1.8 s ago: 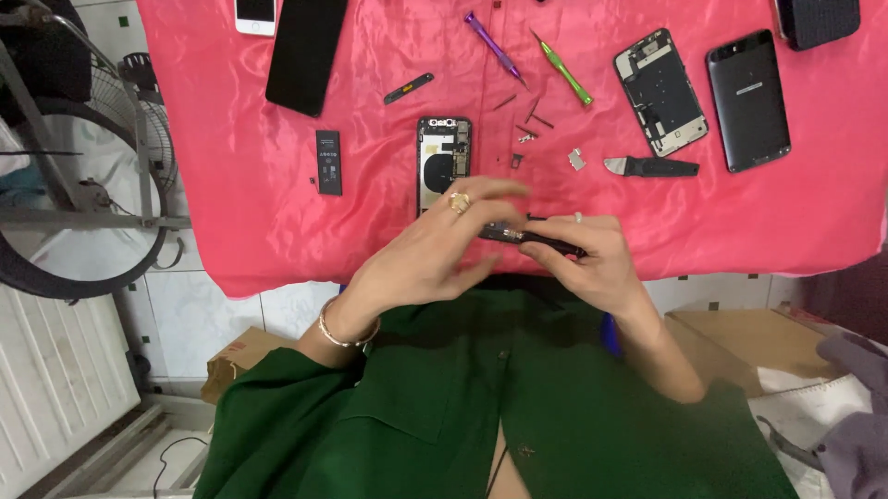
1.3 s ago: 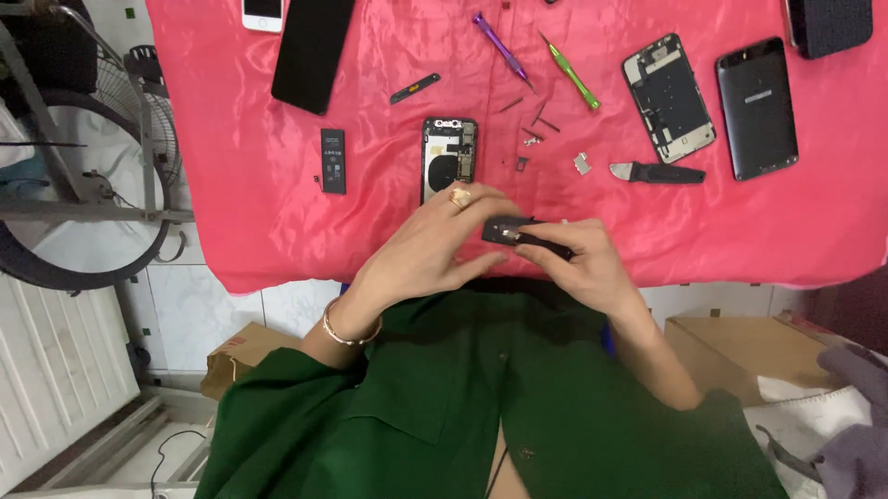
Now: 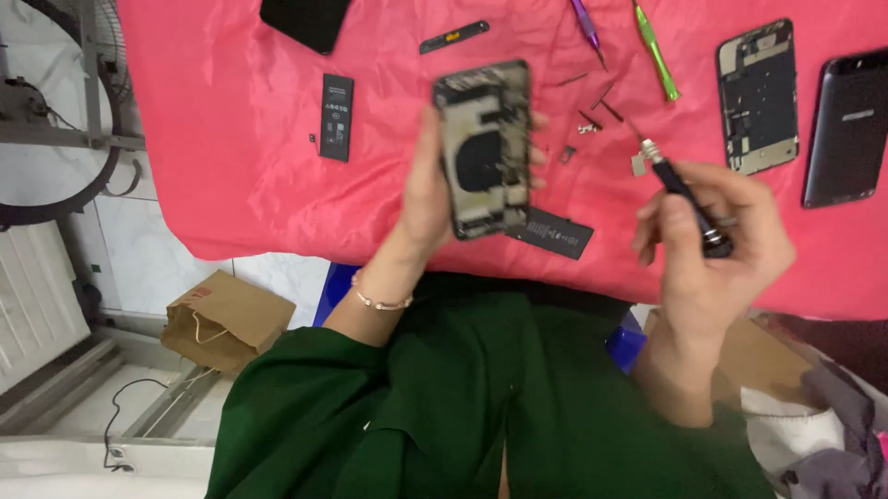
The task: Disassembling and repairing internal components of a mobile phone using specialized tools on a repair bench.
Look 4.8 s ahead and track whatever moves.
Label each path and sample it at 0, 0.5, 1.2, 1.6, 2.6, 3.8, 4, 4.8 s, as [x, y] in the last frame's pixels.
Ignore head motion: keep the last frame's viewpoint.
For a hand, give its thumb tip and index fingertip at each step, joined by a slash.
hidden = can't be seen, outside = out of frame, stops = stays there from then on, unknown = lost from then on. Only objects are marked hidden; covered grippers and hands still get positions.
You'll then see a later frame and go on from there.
opened phone chassis with exposed internals: [486, 150] [507, 177] [576, 213] [576, 219] [575, 239] [613, 278] [623, 305] [629, 367]
black precision screwdriver with silver chuck: [673, 183] [628, 226] [634, 249] [641, 254] [658, 198] [840, 181] outside [818, 279]
left hand: [424, 109]/[525, 101] [463, 149]/[518, 94] [538, 206]/[594, 132] [543, 213]/[600, 134] [553, 184]/[613, 126] [575, 153]/[730, 220] [586, 175]/[765, 241] [596, 355]/[725, 120]
right hand: [677, 191]/[683, 173] [628, 228]/[620, 202] [617, 239]/[631, 219] [627, 241]/[637, 223] [629, 185]/[693, 226] [758, 228]/[749, 192] [824, 266]/[747, 191] [738, 314]/[756, 243]

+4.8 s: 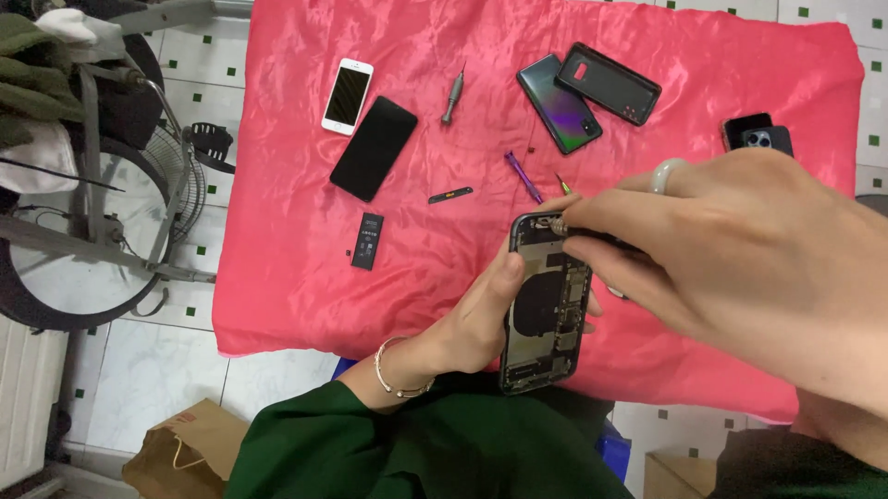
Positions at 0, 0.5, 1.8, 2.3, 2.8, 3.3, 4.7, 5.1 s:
opened phone chassis with exposed internals: [547, 301] [540, 299] [527, 279] [523, 278] [518, 272] [516, 276] [527, 287] [526, 287]
black precision screwdriver with silver chuck: [599, 237] [591, 246] [578, 225] [573, 220] [564, 219] [561, 223] [570, 237] [566, 236]
left hand: [517, 255]/[576, 202] [515, 259]/[565, 205] [504, 246]/[540, 192] [499, 242]/[532, 193] [493, 239]/[527, 192] [491, 241]/[522, 201] [506, 253]/[538, 214] [505, 253]/[539, 213]
right hand: [573, 250]/[582, 232] [585, 247]/[554, 236] [560, 226]/[549, 213] [536, 244]/[538, 202] [556, 219]/[536, 213] [550, 224]/[528, 216] [538, 225]/[550, 227] [539, 227]/[543, 226]

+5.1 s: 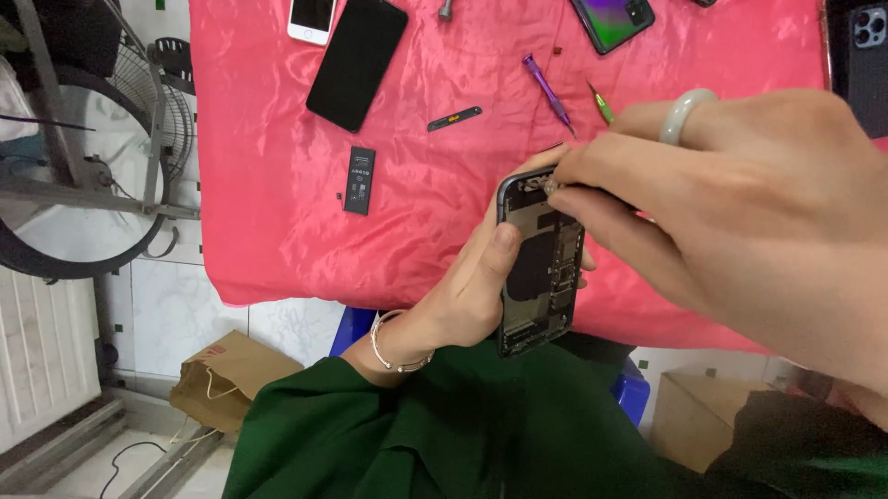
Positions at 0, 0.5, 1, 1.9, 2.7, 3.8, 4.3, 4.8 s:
opened phone chassis with exposed internals: [540, 261] [533, 254] [525, 251] [520, 223] [483, 204] stops
black precision screwdriver with silver chuck: [599, 197] [588, 194] [586, 188] [621, 216] [550, 229] [496, 191] [489, 185] [498, 195]
left hand: [510, 228]/[562, 153] [497, 218]/[547, 152] [478, 211]/[536, 148] [472, 186]/[507, 185] [459, 175]/[451, 145] [452, 184]/[449, 168] stops
right hand: [560, 184]/[567, 180] [583, 182]/[542, 178] [560, 184]/[547, 180] [604, 208]/[608, 198] [541, 227]/[542, 213] [494, 190]/[490, 176] [488, 186]/[484, 171] [497, 192]/[492, 181]

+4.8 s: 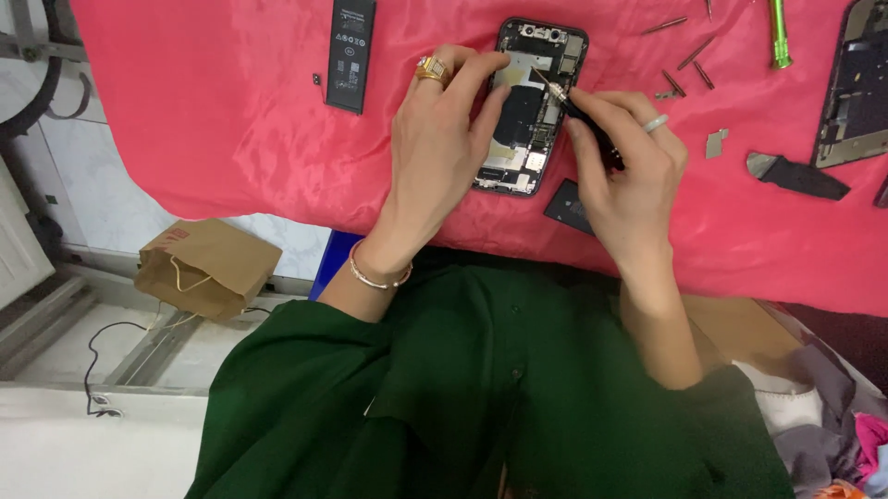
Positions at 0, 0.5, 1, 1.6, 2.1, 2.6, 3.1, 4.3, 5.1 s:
black precision screwdriver with silver chuck: [579, 116] [669, 170] [711, 193] [699, 177] [697, 171] [701, 172] hidden [697, 173] [697, 173]
left hand: [502, 86]/[501, 58] [529, 63]/[513, 66] [571, 100]/[561, 95] [615, 116]/[617, 111] [546, 61]/[535, 26] [541, 67]/[525, 40] [533, 65]/[530, 23] [534, 60]/[545, 35] [542, 73]/[563, 53]
right hand: [577, 112]/[574, 91] [669, 167]/[671, 148] [721, 191]/[724, 177] [715, 187]/[725, 170] [712, 182]/[721, 162] [705, 173]/[720, 153] [687, 129]/[699, 104] [625, 107]/[628, 96] [641, 101]/[644, 112]

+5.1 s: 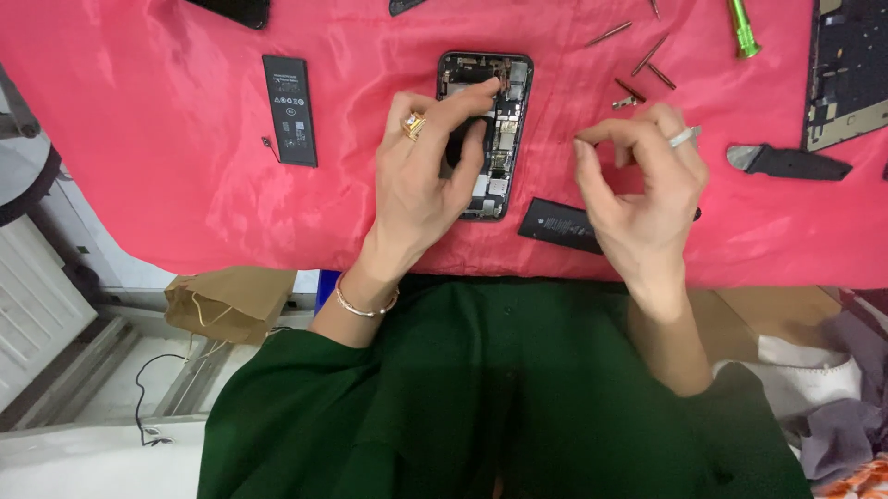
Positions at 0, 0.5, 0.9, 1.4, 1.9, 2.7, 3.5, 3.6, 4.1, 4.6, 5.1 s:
left hand: [476, 119]/[489, 103] [483, 130]/[483, 117] [476, 122]/[479, 113] [467, 121]/[470, 108] [472, 124]/[478, 109] [432, 112]/[456, 68] [485, 120]/[511, 78] [492, 125]/[521, 82] [501, 105]/[510, 87] [513, 101]/[517, 91] [507, 92]/[518, 89]
right hand: [584, 133]/[588, 145] [497, 128]/[506, 134] [502, 113]/[508, 115] [523, 59]/[526, 54] [517, 110]/[521, 64] [623, 176]/[633, 169] [672, 211]/[692, 192] [670, 210]/[692, 192] [675, 212]/[687, 199] stops

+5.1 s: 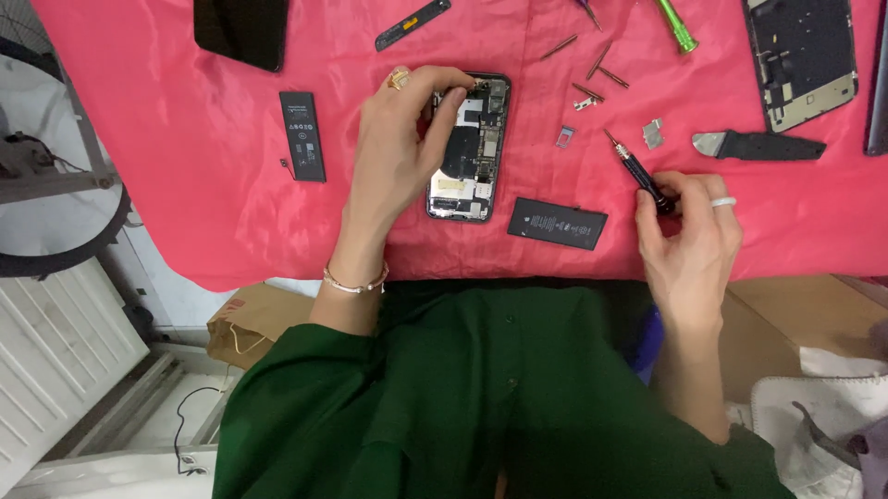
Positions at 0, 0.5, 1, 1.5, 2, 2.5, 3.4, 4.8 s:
opened phone chassis with exposed internals: [466, 146] [466, 146] [472, 147] [479, 146] [473, 154] [490, 161] [528, 222] [536, 229]
black precision screwdriver with silver chuck: [638, 171] [640, 168] [623, 185] [542, 152] [551, 148] [574, 199] [560, 272] [550, 277]
left hand: [459, 90]/[469, 88] [455, 91]/[467, 87] [461, 74]/[466, 73] [434, 112]/[430, 95] [433, 131]/[451, 135] [414, 171]/[416, 138] [389, 257]/[468, 122] [391, 263]/[474, 133]
right hand: [648, 193]/[658, 180] [650, 192]/[656, 181] [638, 205]/[642, 195] [557, 174]/[554, 174] [567, 178]/[564, 183] [600, 236]/[594, 218] [589, 304]/[594, 270] [582, 316]/[594, 276]

